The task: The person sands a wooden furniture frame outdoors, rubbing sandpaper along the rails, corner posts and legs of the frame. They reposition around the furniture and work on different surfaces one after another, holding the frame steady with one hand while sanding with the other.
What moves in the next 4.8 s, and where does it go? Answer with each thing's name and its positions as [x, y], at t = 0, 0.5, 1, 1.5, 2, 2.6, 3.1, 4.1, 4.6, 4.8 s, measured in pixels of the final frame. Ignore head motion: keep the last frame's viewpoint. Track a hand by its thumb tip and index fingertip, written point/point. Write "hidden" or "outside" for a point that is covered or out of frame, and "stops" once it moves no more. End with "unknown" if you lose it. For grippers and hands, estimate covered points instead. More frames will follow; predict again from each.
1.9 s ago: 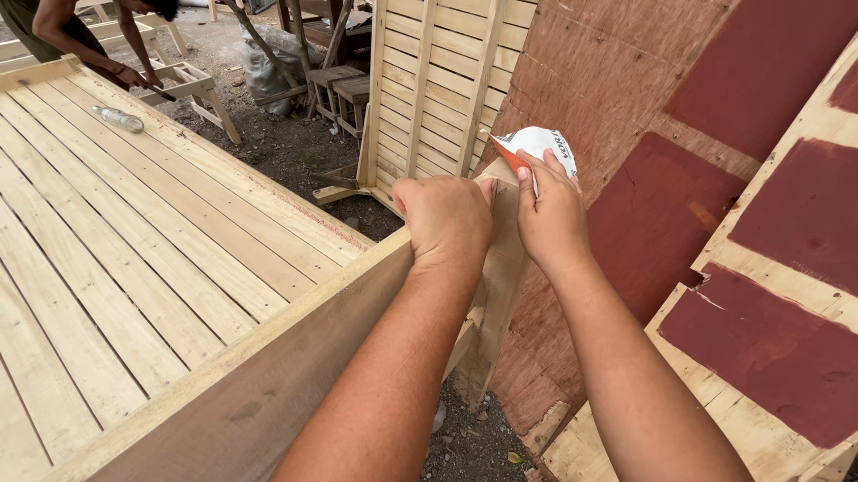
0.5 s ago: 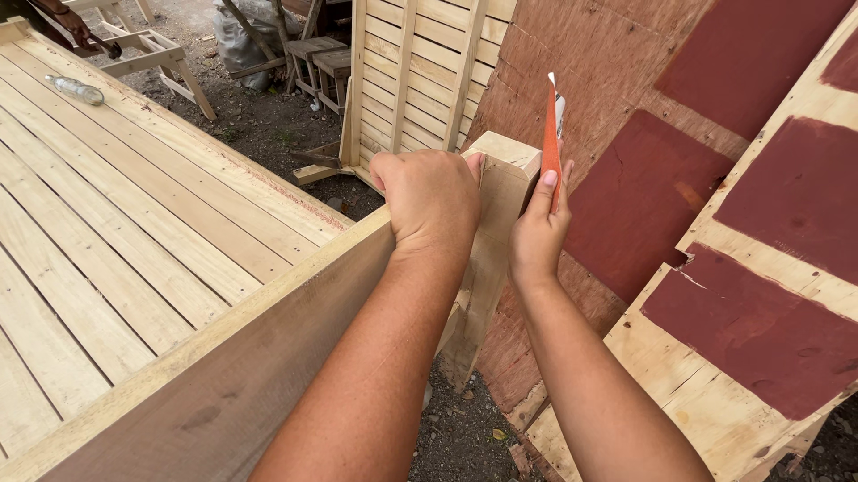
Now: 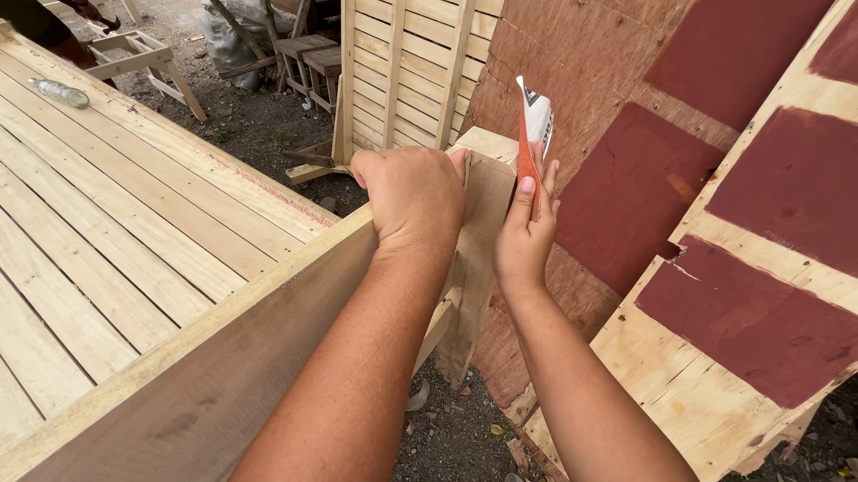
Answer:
orange sandpaper sheet with white printed back: [532, 141] [523, 118] [517, 118] [514, 120] [508, 131] [483, 129] [494, 136] [464, 127] [473, 137] [475, 141]
left hand: [463, 151]/[416, 189] [457, 153]/[410, 193] [461, 152]/[414, 192] [460, 154]/[411, 193] [463, 153]/[413, 195] [454, 158]/[408, 203] [445, 156]/[391, 201] [428, 158]/[380, 219] stops
right hand: [527, 166]/[532, 137] [516, 153]/[519, 124] [516, 139]/[510, 114] [509, 144]/[502, 118] [505, 158]/[493, 140] [501, 160]/[479, 146] [516, 134]/[482, 140] [445, 175]/[422, 139] [460, 179]/[429, 138] [462, 180]/[431, 141]

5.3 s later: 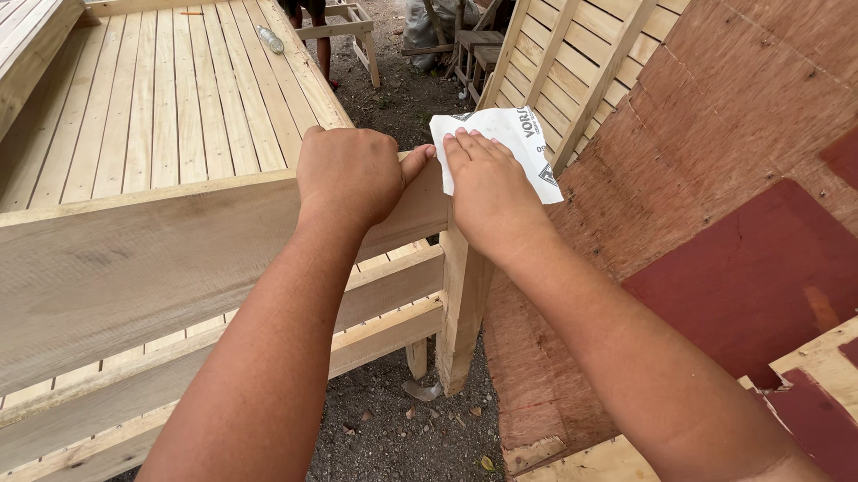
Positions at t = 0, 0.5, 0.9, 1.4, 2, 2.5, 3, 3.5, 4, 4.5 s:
orange sandpaper sheet with white printed back: [499, 146] [485, 140] [479, 141] [497, 140] [509, 246] [520, 203] [572, 296] [430, 210] [492, 183] [495, 194]
left hand: [432, 153]/[369, 197] [426, 141]/[371, 194] [423, 141]/[370, 197] [422, 142]/[375, 185] [416, 138]/[377, 187] [417, 144]/[384, 175] [531, 296]/[521, 274] [428, 244]/[387, 191] [499, 216]/[472, 157] [497, 219]/[475, 158]
right hand: [471, 178]/[455, 137] [486, 149]/[478, 147] [489, 154]/[481, 140] [520, 167]/[504, 166] [511, 238]/[498, 227] [531, 219]/[508, 210] [565, 306]/[563, 288] [535, 161]/[518, 141] [520, 188]/[487, 185] [510, 160]/[483, 147]

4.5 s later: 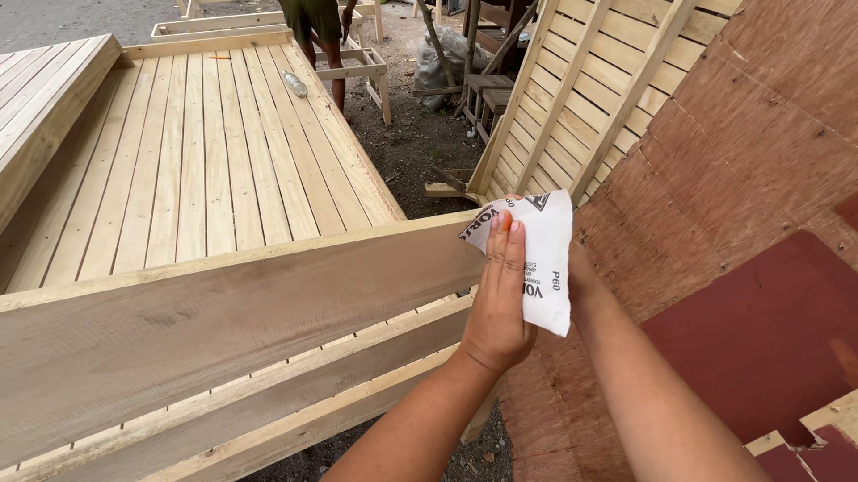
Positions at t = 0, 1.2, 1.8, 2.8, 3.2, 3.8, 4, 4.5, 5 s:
orange sandpaper sheet with white printed back: [532, 252] [513, 236] [401, 281] [397, 258] [415, 269] [430, 275] [423, 344] [507, 226] [477, 313]
left hand: [532, 275]/[514, 218] [522, 261]/[520, 216] [413, 319]/[386, 265] [426, 274]/[457, 231] [445, 287]/[463, 246] [454, 299]/[468, 257] [445, 364]/[461, 326] [512, 259]/[498, 210] [486, 337]/[477, 299]
right hand: [541, 215]/[512, 199] [515, 217]/[483, 214] [513, 204]/[477, 194] [526, 205]/[491, 193] [527, 202]/[508, 192] [534, 200]/[511, 195] [531, 198]/[508, 196] [521, 205]/[500, 192] [520, 207]/[491, 193]

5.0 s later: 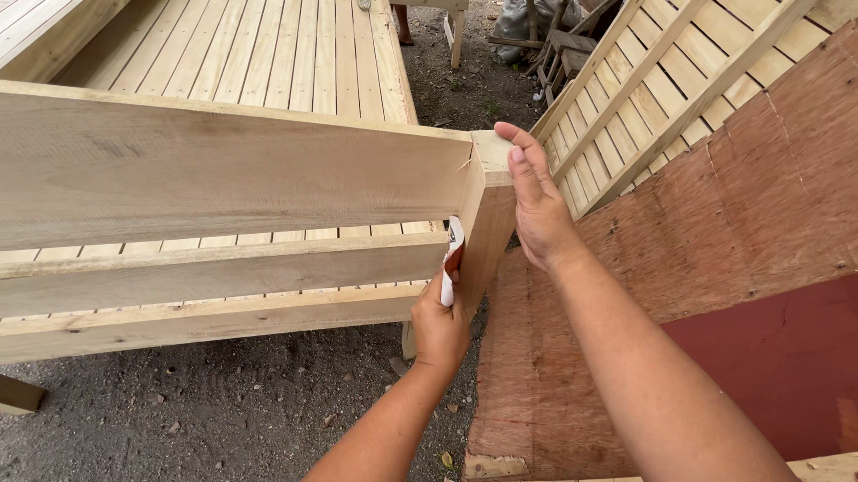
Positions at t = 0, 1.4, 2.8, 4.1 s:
orange sandpaper sheet with white printed back: [453, 254] [466, 219] [461, 149] [456, 207]
left hand: [455, 280]/[457, 241] [475, 229]/[466, 191] [502, 188]/[517, 135] [466, 248]/[509, 217]
right hand: [520, 150]/[498, 130] [516, 142]/[488, 134] [545, 146]/[489, 133] [531, 226]/[521, 221]

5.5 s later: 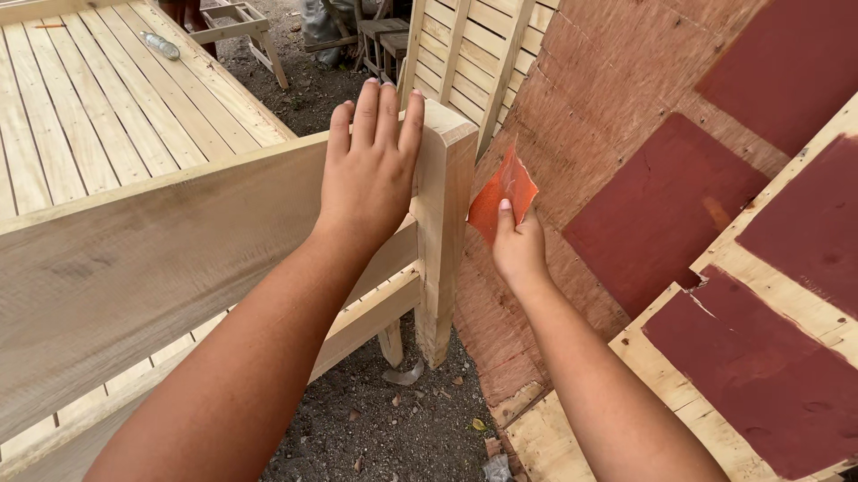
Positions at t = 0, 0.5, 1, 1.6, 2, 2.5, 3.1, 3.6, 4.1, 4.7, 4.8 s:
orange sandpaper sheet with white printed back: [504, 195] [497, 158] [515, 161] [525, 151] [520, 150] [510, 188] [472, 196] [503, 167] [526, 145] [510, 178] [477, 239]
left hand: [395, 154]/[409, 94] [414, 140]/[402, 122] [428, 142]/[413, 116] [437, 143]/[421, 121] [441, 143]/[423, 115] [447, 145]/[424, 115] [436, 148]/[421, 119] [438, 144]/[421, 117] [438, 142]/[420, 117] [435, 146]/[418, 117] [431, 144]/[417, 116]
right hand: [502, 202]/[505, 193] [480, 158]/[488, 142] [497, 158]/[487, 150] [504, 161]/[486, 149] [502, 155]/[483, 144] [487, 195]/[479, 185] [454, 188]/[467, 179] [481, 166]/[467, 171] [498, 164]/[484, 172] [481, 197]/[474, 195] [463, 232]/[469, 224]

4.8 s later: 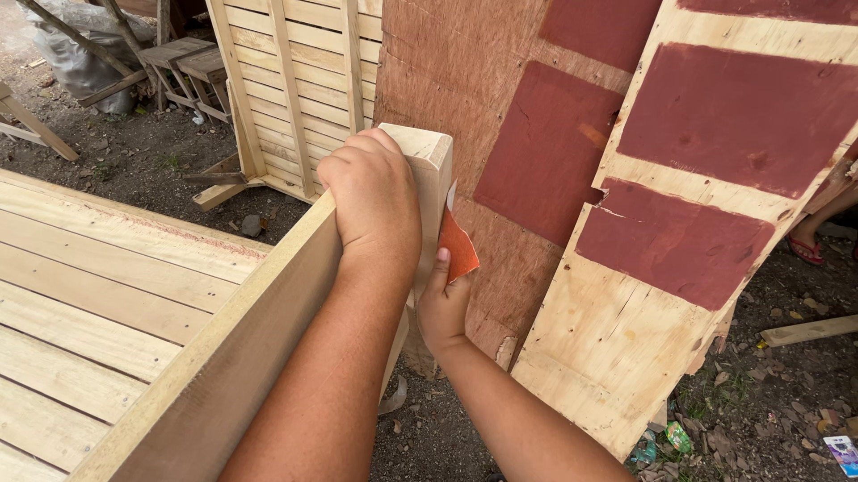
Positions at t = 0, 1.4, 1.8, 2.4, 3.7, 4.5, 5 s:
orange sandpaper sheet with white printed back: [457, 245] [463, 179] [468, 198] [465, 202] [463, 197] [459, 227] [459, 241]
left hand: [375, 170]/[349, 146] [378, 166]/[348, 146] [374, 168]/[347, 143] [373, 167]/[347, 140] [374, 168]/[350, 145] [436, 224]/[394, 148] [379, 326]/[352, 279]
right hand: [445, 245]/[438, 233] [449, 196]/[435, 189] [459, 206]/[443, 204] [457, 199]/[443, 209] [453, 212]/[448, 192] [445, 226]/[433, 213] [449, 238]/[444, 263]

